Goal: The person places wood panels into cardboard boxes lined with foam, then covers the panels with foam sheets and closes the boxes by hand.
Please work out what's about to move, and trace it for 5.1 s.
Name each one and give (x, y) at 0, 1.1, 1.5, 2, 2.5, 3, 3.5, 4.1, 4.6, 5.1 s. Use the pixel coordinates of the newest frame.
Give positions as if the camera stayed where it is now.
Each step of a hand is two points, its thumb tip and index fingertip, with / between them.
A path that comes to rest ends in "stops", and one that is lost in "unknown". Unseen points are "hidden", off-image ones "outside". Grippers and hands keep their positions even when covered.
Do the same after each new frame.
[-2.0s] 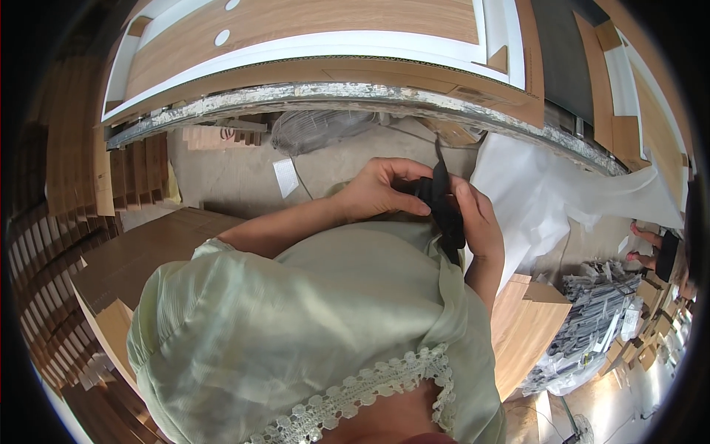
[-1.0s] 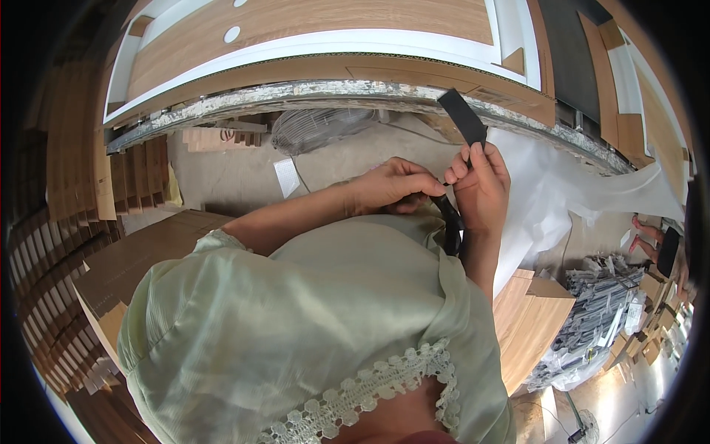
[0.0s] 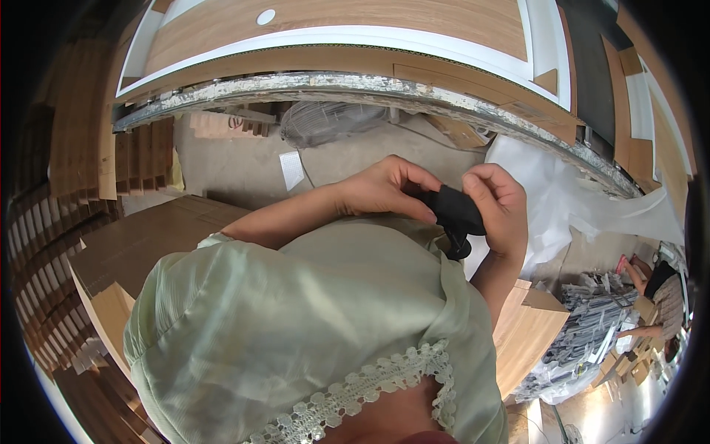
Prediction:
left hand: (429, 221)/(448, 200) (417, 204)/(440, 183) (415, 199)/(440, 180) (418, 202)/(439, 183) (419, 202)/(441, 186) (415, 200)/(437, 183) (419, 197)/(443, 170) (411, 207)/(439, 174) (416, 207)/(441, 178) (419, 200)/(439, 178)
right hand: (468, 180)/(466, 180) (434, 203)/(436, 201) (446, 190)/(449, 185) (435, 199)/(443, 190) (428, 198)/(436, 193) (435, 201)/(434, 198) (433, 205)/(432, 196) (436, 210)/(436, 199) (441, 218)/(440, 203) (433, 214)/(434, 198)

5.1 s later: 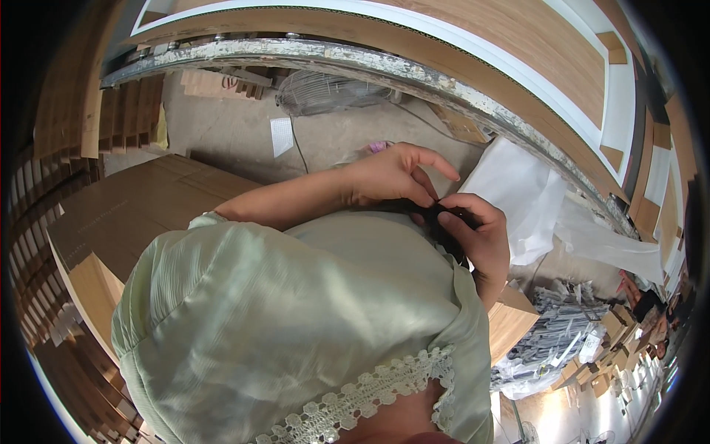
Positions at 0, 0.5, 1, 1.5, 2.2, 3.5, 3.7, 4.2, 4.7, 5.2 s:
left hand: (431, 204)/(453, 183) (406, 213)/(410, 210) (419, 216)/(425, 213) (422, 213)/(429, 212) (405, 209)/(408, 210) (452, 159)/(454, 161) (499, 222)/(501, 226) (468, 286)/(466, 286) (417, 288)/(415, 286) (332, 356)/(328, 350)
right hand: (442, 220)/(446, 205) (446, 212)/(451, 194) (440, 210)/(446, 194) (440, 210)/(449, 197) (453, 207)/(451, 196) (409, 288)/(408, 291) (355, 292)/(352, 294) (380, 291)/(378, 291) (368, 271)/(365, 269) (158, 342)/(152, 340)

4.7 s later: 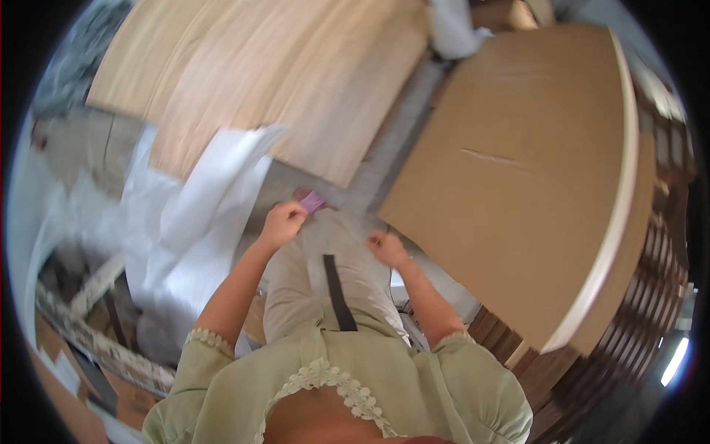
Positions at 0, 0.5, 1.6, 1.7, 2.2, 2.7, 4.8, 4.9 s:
wood panel with groove and drilled holes: hidden (617, 288) (621, 345) (616, 341) (600, 323) (604, 261) outside outside
left hand: (304, 216)/(305, 216) (479, 297)/(476, 292) (618, 335)/(604, 315) (625, 328)/(612, 320) (629, 316)/(614, 317) unknown
right hand: (370, 243)/(372, 238) (576, 345)/(579, 344) (585, 358)/(589, 356) (582, 371)/(591, 365) (594, 359)/(589, 348) (597, 352)/(600, 345) outside outside

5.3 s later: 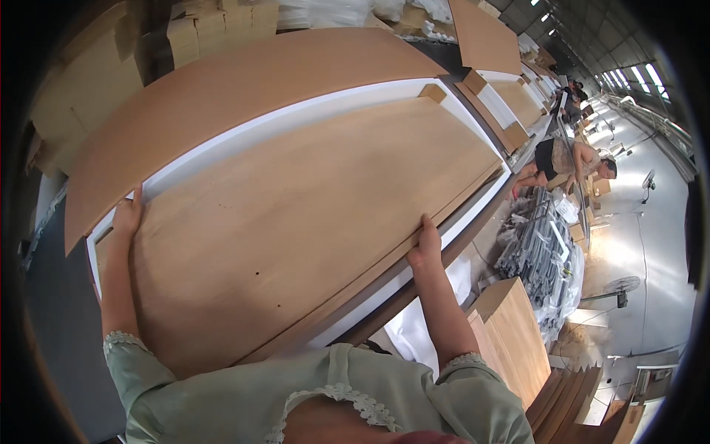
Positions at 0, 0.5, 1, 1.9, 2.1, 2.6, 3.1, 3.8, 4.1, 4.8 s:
wood panel with groove and drilled holes: (311, 222) (307, 208) (292, 212) (322, 200) (387, 167) stops
translucent white foam sheet: (413, 327) (413, 327) (413, 327) (413, 327) (413, 327) (399, 284) (385, 326) (370, 313) (402, 315) (379, 318)
left hand: (139, 184)/(132, 205) (140, 172)/(127, 190) (149, 169)/(138, 193) (307, 286)/(318, 255) (307, 275)/(320, 244) (447, 326)/(451, 320) (424, 325)/(412, 320) (395, 314)/(386, 311) (446, 350)/(450, 326) (426, 323)/(428, 322)
right hand: (423, 213)/(413, 209) (416, 211)/(406, 205) (400, 224)/(391, 225) (450, 241)/(445, 231) (478, 299)/(477, 295) (457, 345)/(462, 344) (418, 348)/(415, 347) (444, 347)/(444, 347) (410, 349)/(412, 342) (430, 354)/(418, 356)

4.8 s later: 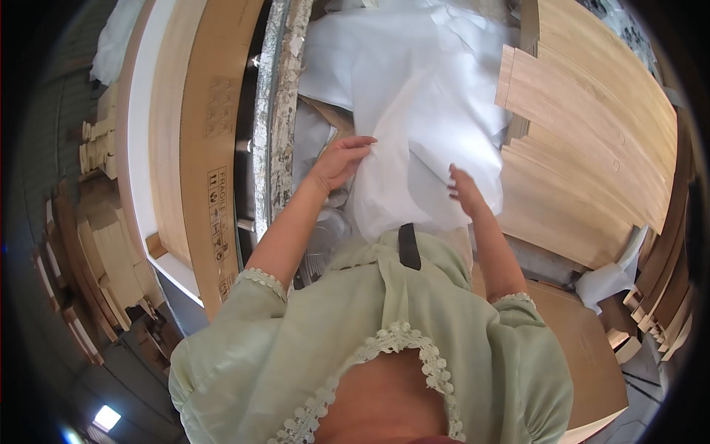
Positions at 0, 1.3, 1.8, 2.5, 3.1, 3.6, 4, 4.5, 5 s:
translucent white foam sheet: (410, 139) (400, 82) (384, 84) (378, 161) (395, 168) (307, 47) (173, 76) (257, 154) (149, 57)
left hand: (367, 147)/(376, 140) (373, 100)/(378, 95) (209, 116)/(221, 101) (215, 222)/(206, 171) (190, 250)/(197, 222) unknown
right hand: (451, 162)/(448, 168) (424, 97)/(408, 109) (593, 94)/(581, 84) (487, 232)/(468, 180) (635, 161)/(616, 137) outside/(223, 14) (150, 325)/(143, 279) outside unknown

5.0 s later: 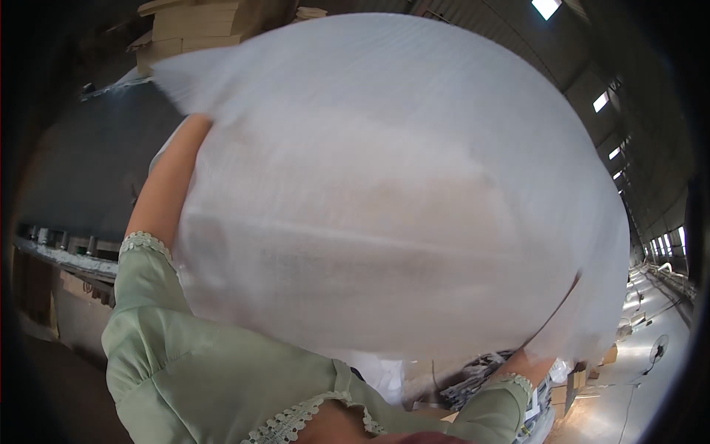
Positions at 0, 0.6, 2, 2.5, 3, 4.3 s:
translucent white foam sheet: (388, 189) (371, 237) (393, 288) (395, 281) stops
left hand: (241, 81)/(233, 78) (284, 137)/(282, 126) (402, 210)/(412, 206) outside (258, 425)/(260, 423) outside
right hand: (568, 238)/(571, 239) (501, 226)/(515, 223) outside outside (211, 418)/(206, 412) outside/(225, 439)

